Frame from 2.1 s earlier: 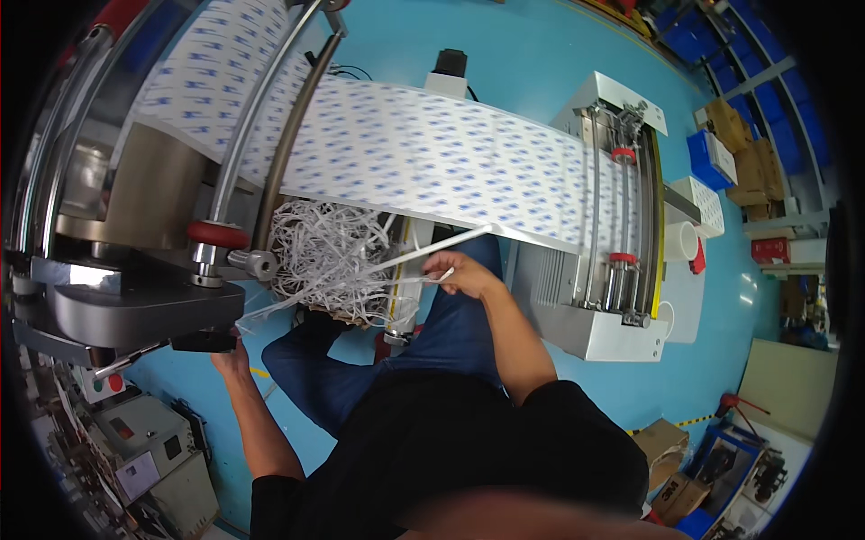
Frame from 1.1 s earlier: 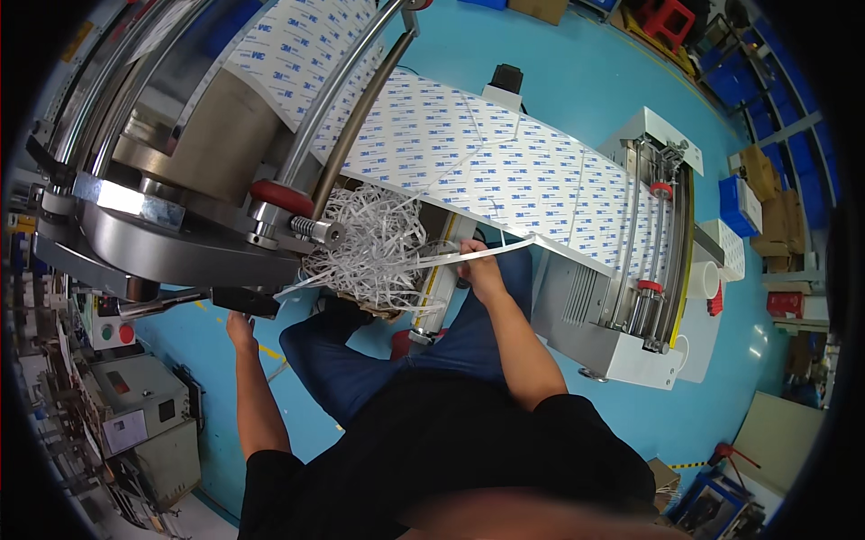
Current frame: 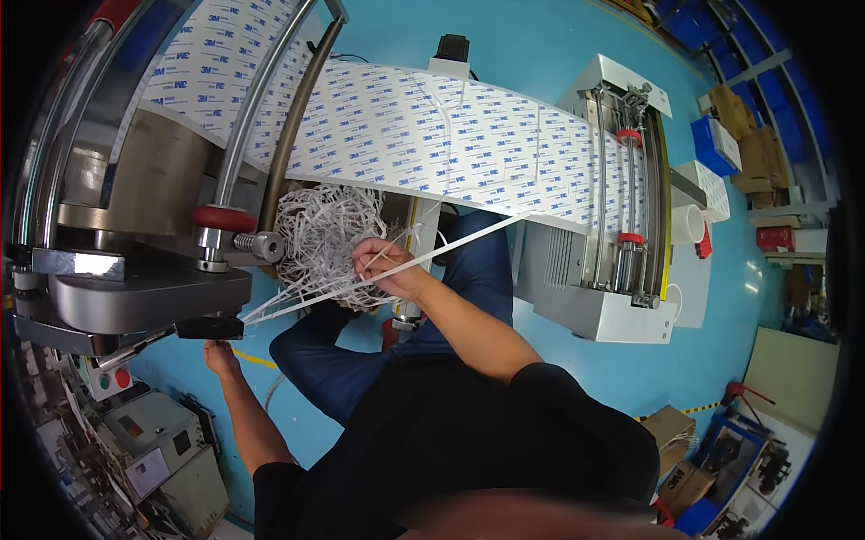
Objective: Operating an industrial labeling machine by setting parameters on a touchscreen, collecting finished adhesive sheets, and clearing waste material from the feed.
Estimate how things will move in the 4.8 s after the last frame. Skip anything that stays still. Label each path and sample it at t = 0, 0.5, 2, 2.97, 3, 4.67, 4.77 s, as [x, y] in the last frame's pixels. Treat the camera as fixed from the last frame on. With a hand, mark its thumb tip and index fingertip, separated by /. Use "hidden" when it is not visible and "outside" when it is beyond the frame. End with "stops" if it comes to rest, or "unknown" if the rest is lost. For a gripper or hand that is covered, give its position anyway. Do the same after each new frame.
tangled white waste strips: [328, 254] [330, 258] [354, 252] [340, 262] [342, 262] [275, 413] [280, 409]
left hand: [210, 333]/[213, 330] [204, 328]/[208, 318] [308, 271]/[315, 271] [293, 303]/[297, 309] [290, 307]/[294, 313] [230, 409]/[235, 404] [228, 411]/[234, 405]
right hand: [367, 261]/[356, 255] [383, 278]/[369, 278] [410, 282]/[418, 256] [477, 357]/[462, 324] [476, 361]/[460, 327] [434, 412]/[411, 409] [444, 396]/[422, 392]

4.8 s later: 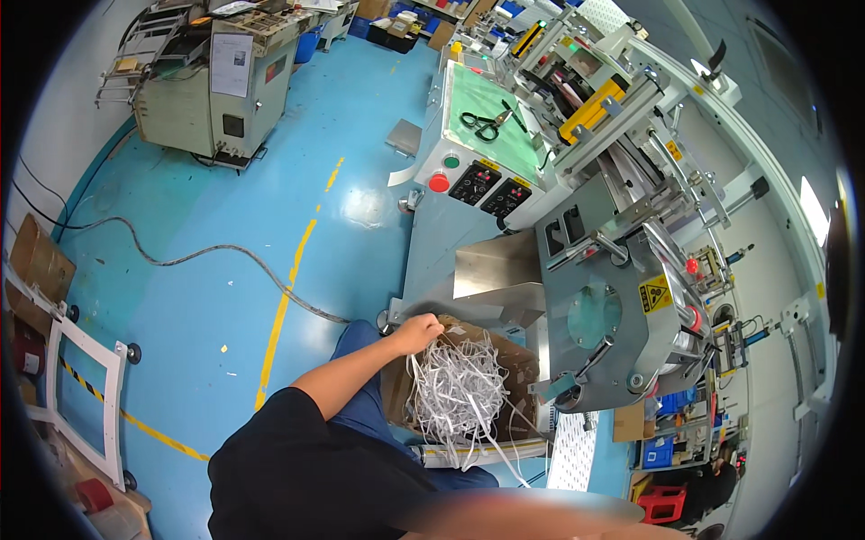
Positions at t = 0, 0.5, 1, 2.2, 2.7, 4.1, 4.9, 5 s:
tangled white waste strips: [456, 389] [487, 395] [563, 421] [545, 422] [554, 426] [524, 414] [496, 407] [490, 405]
left hand: [443, 331]/[436, 332] [439, 320]/[441, 329] [576, 447]/[571, 447] [549, 398]/[542, 402] [550, 408]/[545, 409] [518, 363]/[512, 368] [474, 344]/[479, 338] [471, 333]/[472, 330]
right hand: [480, 504]/[492, 490] [529, 492]/[529, 478] [531, 509]/[529, 498] stops

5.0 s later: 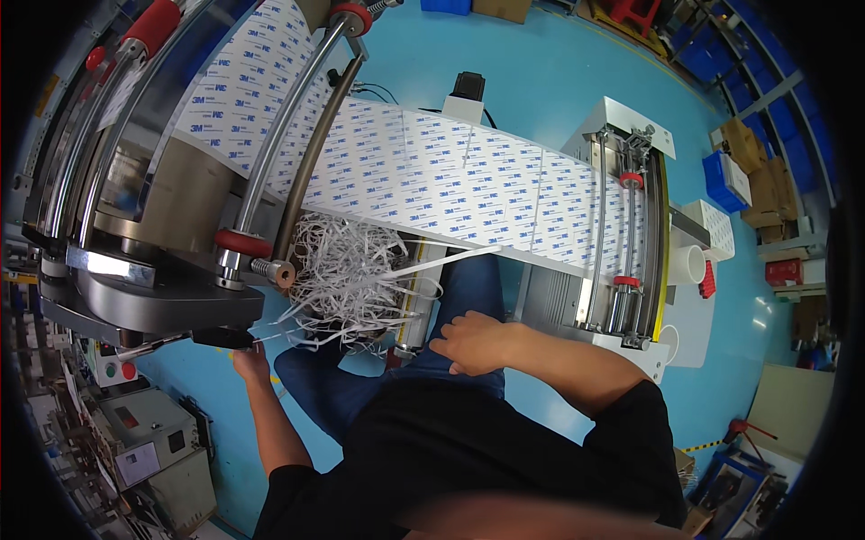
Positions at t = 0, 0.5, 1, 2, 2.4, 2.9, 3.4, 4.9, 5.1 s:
tangled white waste strips: [347, 281] [351, 274] [316, 277] [345, 279] stops
left hand: [245, 335]/[242, 331] [253, 318]/[263, 318] [368, 252]/[380, 258] [296, 298]/[304, 305] [296, 300]/[304, 306] [301, 301]/[306, 311] [255, 327]/[261, 332] [285, 321]/[284, 328] [257, 324]/[266, 321]

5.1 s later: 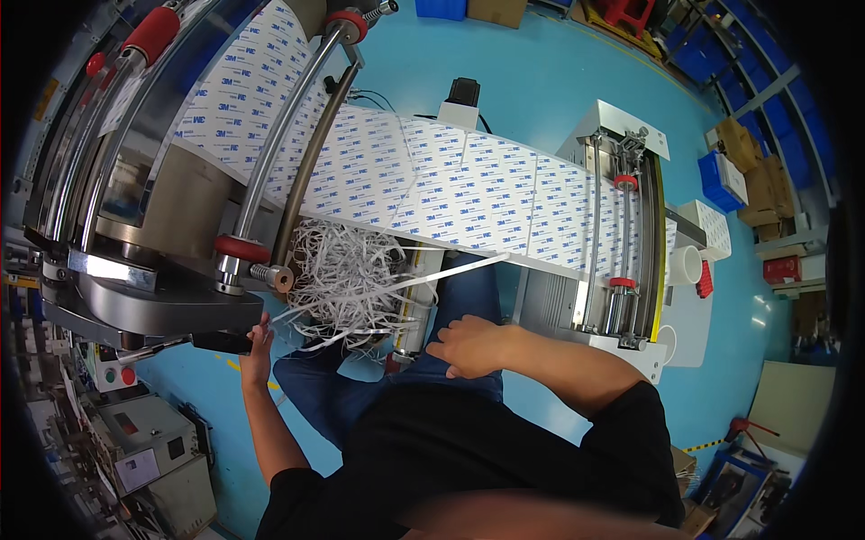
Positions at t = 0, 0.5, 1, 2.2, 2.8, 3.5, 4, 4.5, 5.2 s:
left hand: [258, 327]/[267, 325] [257, 312]/[264, 314] [304, 328]/[305, 331] [236, 333]/[238, 327] [236, 333]/[242, 331] [219, 349]/[227, 348] [216, 356]/[223, 351] [238, 355]/[240, 355] [412, 277]/[414, 286]

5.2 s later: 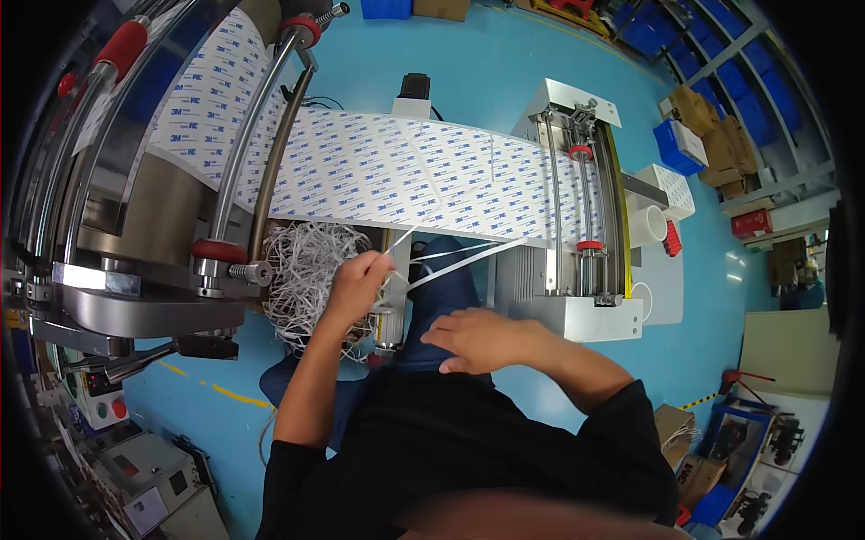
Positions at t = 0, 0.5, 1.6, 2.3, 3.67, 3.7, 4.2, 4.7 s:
tangled white waste strips: [311, 281] [325, 277] [317, 283] [300, 277] [332, 278] stops
left hand: [387, 260]/[390, 270] [296, 300]/[299, 295] [232, 357]/[241, 364] [340, 246]/[343, 234] [291, 302]/[298, 303] [292, 302]/[298, 303] [288, 303]/[295, 304] [266, 333]/[272, 338]
right hand: [447, 370]/[430, 341] [425, 354]/[406, 331] [426, 350]/[417, 329] [422, 354]/[412, 333] [433, 350]/[423, 330] stops

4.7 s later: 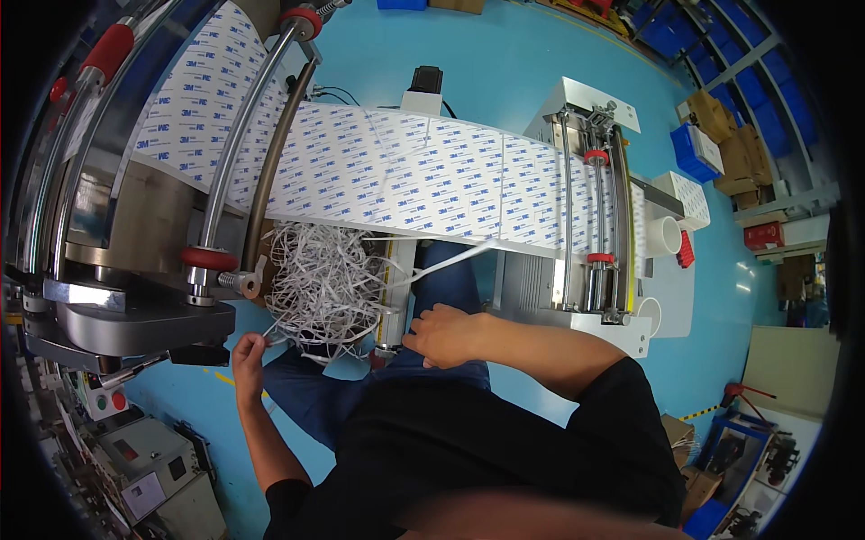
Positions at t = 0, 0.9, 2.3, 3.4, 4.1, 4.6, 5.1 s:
tangled white waste strips: [324, 286] [328, 286] [318, 292] [319, 290] [319, 291] [301, 286] [311, 287]
left hand: [259, 337]/[264, 342] [241, 342]/[249, 343] [224, 365]/[233, 361] [268, 308]/[271, 310] [278, 321]/[283, 315] [370, 241]/[395, 246] [301, 300]/[305, 305]
right hand: [429, 366]/[418, 343] [432, 365]/[419, 344] [428, 373]/[415, 351] [427, 368]/[414, 346] [424, 371]/[412, 348] [430, 374]/[418, 352] [416, 375]/[403, 353]

